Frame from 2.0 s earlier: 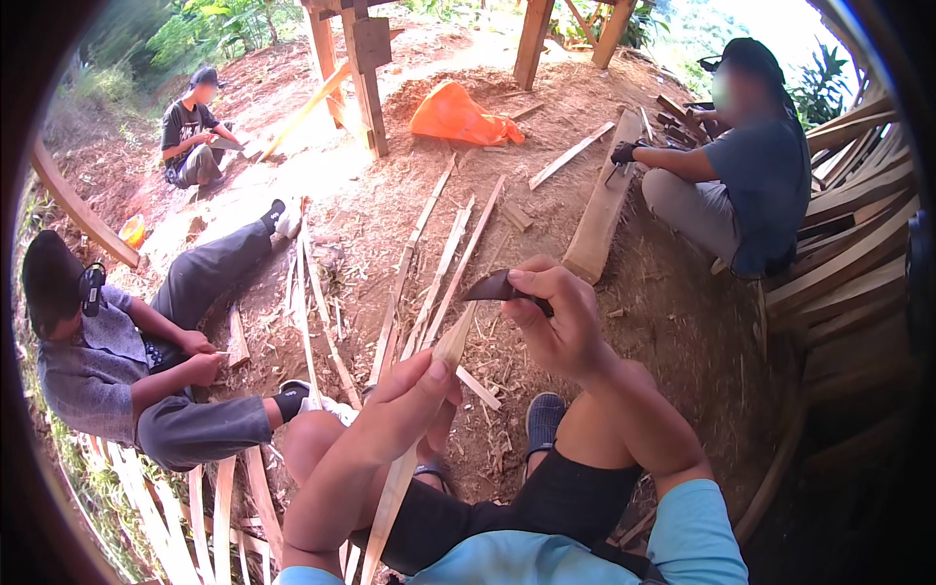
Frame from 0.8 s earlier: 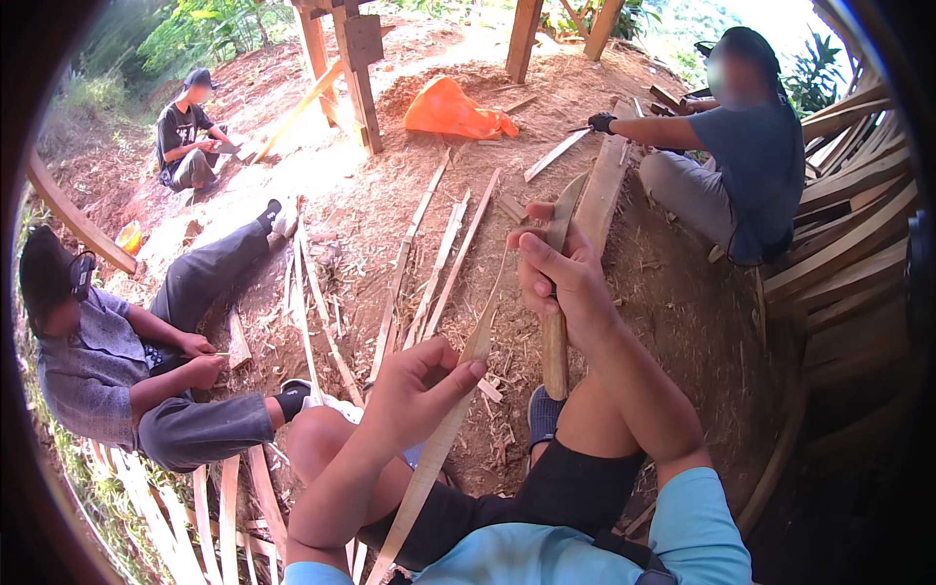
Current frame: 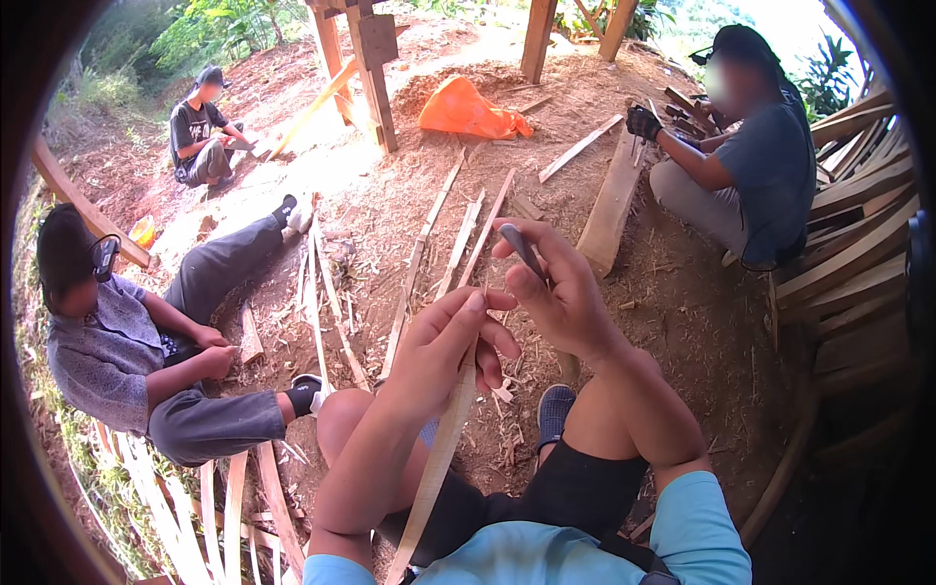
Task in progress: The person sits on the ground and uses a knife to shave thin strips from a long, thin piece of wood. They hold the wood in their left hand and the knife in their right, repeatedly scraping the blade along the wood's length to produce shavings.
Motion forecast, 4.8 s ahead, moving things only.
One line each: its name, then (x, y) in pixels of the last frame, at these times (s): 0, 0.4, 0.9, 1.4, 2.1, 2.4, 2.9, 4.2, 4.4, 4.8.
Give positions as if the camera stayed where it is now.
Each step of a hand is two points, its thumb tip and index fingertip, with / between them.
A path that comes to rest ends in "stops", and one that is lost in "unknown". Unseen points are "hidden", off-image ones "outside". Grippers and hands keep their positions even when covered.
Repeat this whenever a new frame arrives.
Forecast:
knife with wooden handle: (529, 260) (525, 279) (515, 297) (514, 299) (528, 290) (525, 295) (516, 291) (544, 300) stops
left hand: (476, 294)/(504, 302) (472, 283)/(493, 286) (458, 280)/(473, 309) (460, 288)/(475, 316) (468, 286)/(484, 311) (471, 288)/(489, 304) (468, 293)/(487, 305) (473, 299)/(496, 305) (470, 300)/(495, 310) (468, 304)/(491, 317)
right hand: (511, 263)/(503, 223) (518, 292)/(511, 269) (508, 315)/(500, 287) (511, 323)/(508, 296) (528, 308)/(520, 289) (531, 311)/(523, 289) (528, 308)/(522, 289) (537, 322)/(531, 293) stops

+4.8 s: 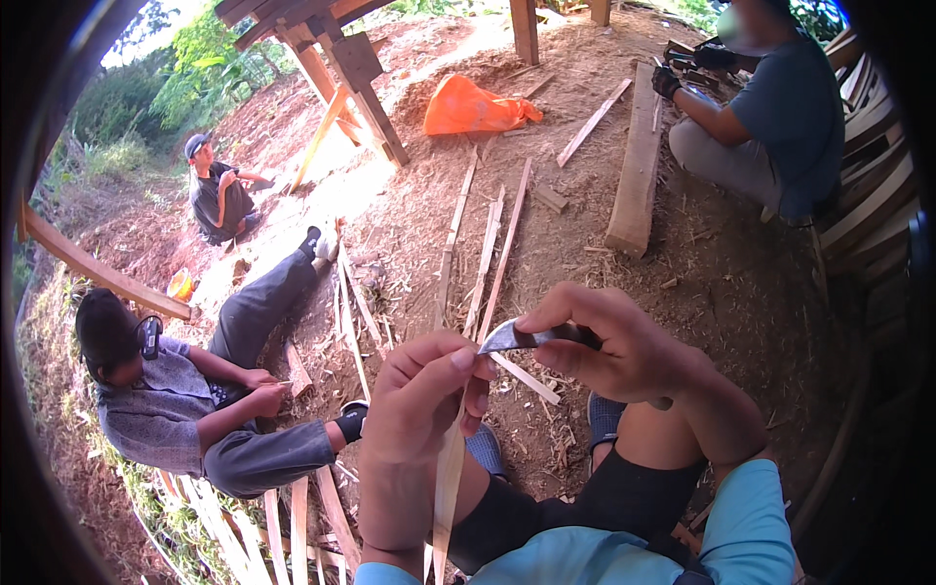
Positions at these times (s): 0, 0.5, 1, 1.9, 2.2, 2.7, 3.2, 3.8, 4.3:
long thin tapered wooden strip: (450, 462) (446, 462) (446, 464) (446, 461) (446, 471) (442, 497) (432, 510) (439, 496) (445, 492)
knife with wooden handle: (544, 336) (540, 340) (534, 339) (535, 336) (538, 342) (539, 362) (508, 383) (520, 366) (517, 369)
left hand: (454, 356)/(480, 366) (451, 352)/(476, 365) (446, 353)/(472, 366) (447, 353)/(475, 357) (449, 360)/(482, 361) (446, 377)/(478, 385) (425, 387)/(458, 405) (427, 374)/(460, 397) (433, 370)/(461, 393)
right hand: (539, 356)/(532, 331) (535, 366)/(526, 334) (534, 360)/(523, 337) (528, 355)/(518, 330) (532, 363)/(522, 337) (528, 382)/(518, 359) (507, 393)/(503, 373) (523, 385)/(518, 361) (522, 386)/(518, 367)

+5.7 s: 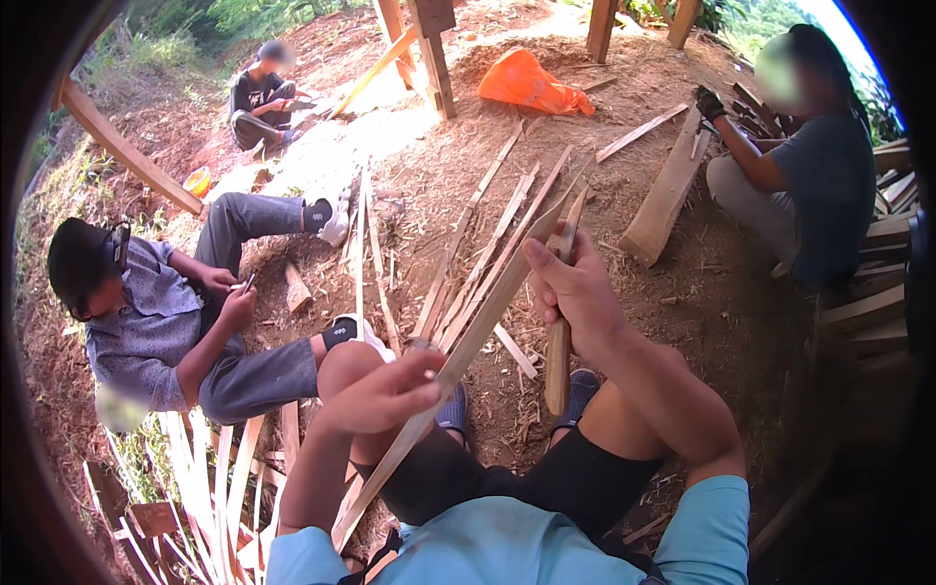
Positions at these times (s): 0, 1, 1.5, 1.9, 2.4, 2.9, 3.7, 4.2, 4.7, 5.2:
long thin tapered wooden strip: (465, 351) (368, 405) (385, 388) (373, 366) (459, 321) (438, 379) (390, 392) (399, 392) (410, 380) (403, 403)
knife with wooden handle: (560, 300) (563, 266) (572, 284) (544, 308) (636, 245) (559, 235) (460, 294) (457, 296) (465, 292) (463, 287)
left hand: (441, 390)/(455, 367) (325, 457)/(319, 470) (379, 446)/(373, 438) (398, 317)/(403, 282) (514, 258)/(531, 252) (488, 268)/(514, 273) (409, 276)/(441, 296) (407, 273)/(436, 295) (422, 291)/(458, 275) (464, 318)/(455, 283)
right hand: (529, 247)/(538, 235) (531, 209)/(511, 207) (540, 254)/(539, 217) (507, 244)/(498, 230) (626, 194)/(622, 169) (551, 248)/(555, 212) (478, 307)/(467, 280) (467, 313)/(465, 287) (480, 305)/(476, 280) (476, 304)/(475, 278)

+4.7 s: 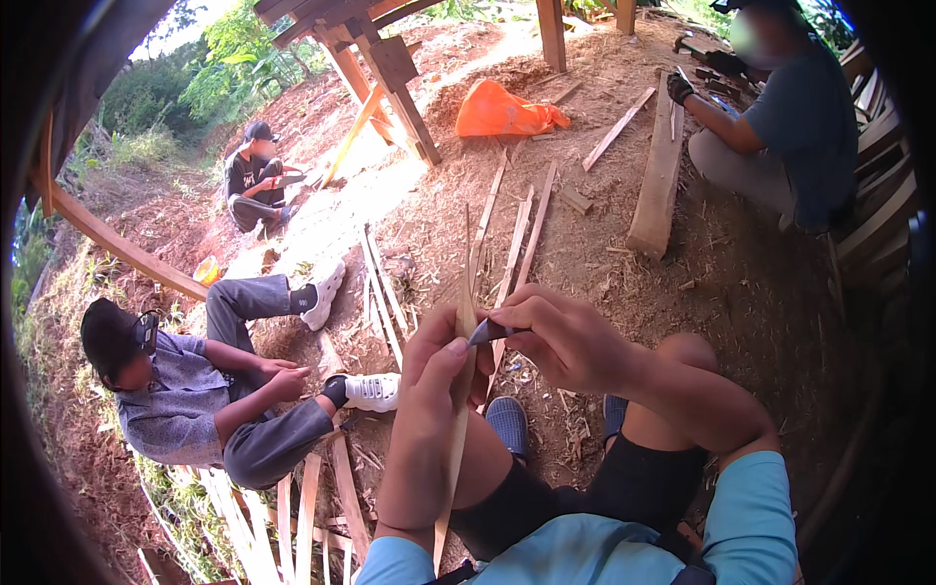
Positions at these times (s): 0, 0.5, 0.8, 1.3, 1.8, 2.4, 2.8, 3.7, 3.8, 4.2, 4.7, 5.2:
long thin tapered wooden strip: (459, 421) (456, 445) (460, 444) (460, 447) (461, 459) (480, 316) (482, 306) (480, 296) (481, 296) (491, 325) (491, 326) (498, 282)
knife with wooden handle: (494, 331) (491, 326) (491, 335) (489, 340) (483, 333) (487, 337) (487, 325) (492, 311) (493, 309) (498, 298) (504, 310) (525, 299)
left hand: (454, 338)/(484, 316) (499, 355)/(484, 323) (503, 349)/(487, 328) (501, 346)/(478, 357) (500, 333)/(474, 357) (510, 331)/(491, 342) (510, 319)/(486, 347) (519, 312)/(487, 339) (519, 311)/(487, 338) (518, 307)/(496, 329) (519, 312)/(495, 308) (517, 310)/(500, 302)
right hand: (511, 339)/(502, 318) (507, 339)/(501, 316) (509, 348)/(503, 324) (507, 352)/(497, 328) (509, 342)/(500, 320) (520, 338)/(506, 318) (514, 328)/(510, 311) (518, 319)/(512, 300) (519, 315)/(512, 296) (521, 311)/(512, 289) (530, 319)/(524, 297) (531, 308)/(525, 284)

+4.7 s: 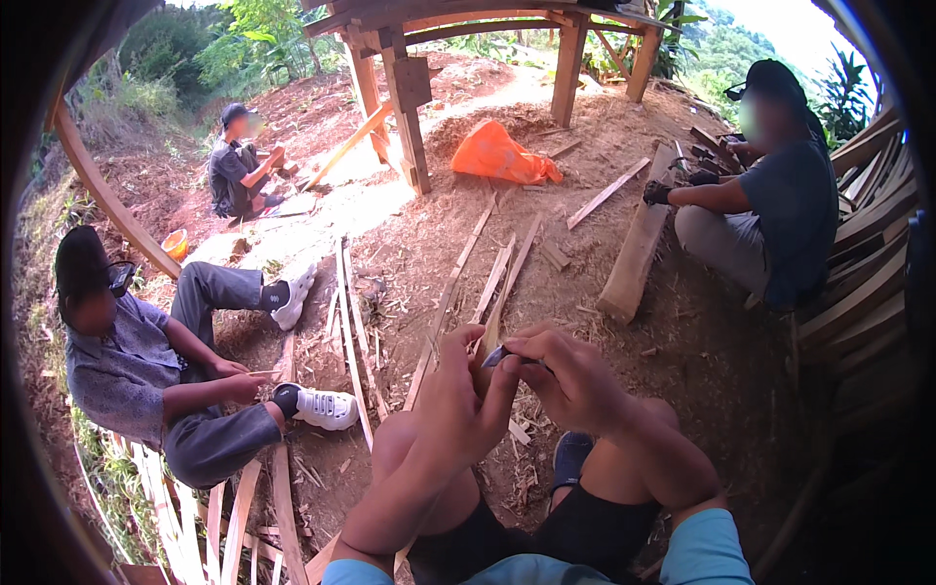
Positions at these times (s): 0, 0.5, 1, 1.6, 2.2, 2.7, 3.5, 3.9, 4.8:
long thin tapered wooden strip: (481, 369) (492, 327) (492, 323) (498, 323) (494, 329) (482, 352) (485, 330) (462, 362) (436, 440)
knife with wooden handle: (497, 355) (517, 348) (510, 351) (518, 345) (493, 348) (524, 337) (500, 345) (545, 337) (499, 350)
left hand: (512, 359)/(487, 352) (507, 357)/(491, 346) (508, 355)/(489, 342) (513, 362)/(496, 344) (502, 361)/(495, 347) (501, 366)/(489, 341) (502, 364)/(488, 344) (492, 368)/(472, 352) (454, 345)/(463, 352)
right hand: (520, 367)/(519, 346) (521, 357)/(520, 334) (515, 363)/(511, 336) (516, 359)/(513, 323) (512, 353)/(502, 326) (525, 348)/(520, 305) (511, 350)/(513, 330) (538, 348)/(542, 324) (502, 359)/(496, 334)

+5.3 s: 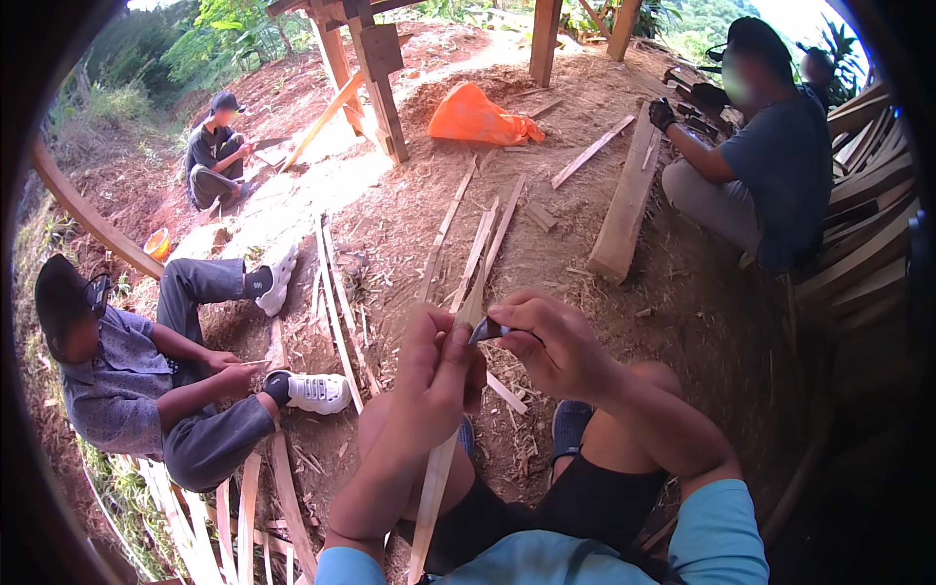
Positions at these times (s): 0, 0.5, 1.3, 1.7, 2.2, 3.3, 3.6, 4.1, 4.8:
long thin tapered wooden strip: (442, 453) (430, 473) (430, 469) (431, 445) (435, 451) (439, 442) (436, 441) (433, 438) (428, 440)
knife with wooden handle: (491, 329) (500, 332) (497, 334) (527, 307) (513, 319) (477, 320) (474, 304) (473, 307) (466, 293)
left hand: (462, 330)/(463, 333) (461, 341)/(467, 330) (457, 336)/(467, 321) (447, 322)/(462, 327) (459, 324)/(475, 316) (463, 321)/(476, 334) (454, 312)/(470, 327) (451, 314)/(463, 328) (439, 305)/(455, 319)
right hand: (502, 338)/(496, 314) (495, 350)/(478, 277) (496, 353)/(467, 303) (513, 324)/(498, 285) (496, 337)/(499, 306) (497, 328)/(490, 309) (492, 316)/(490, 298) (490, 322)/(489, 305) (477, 307)/(478, 291)

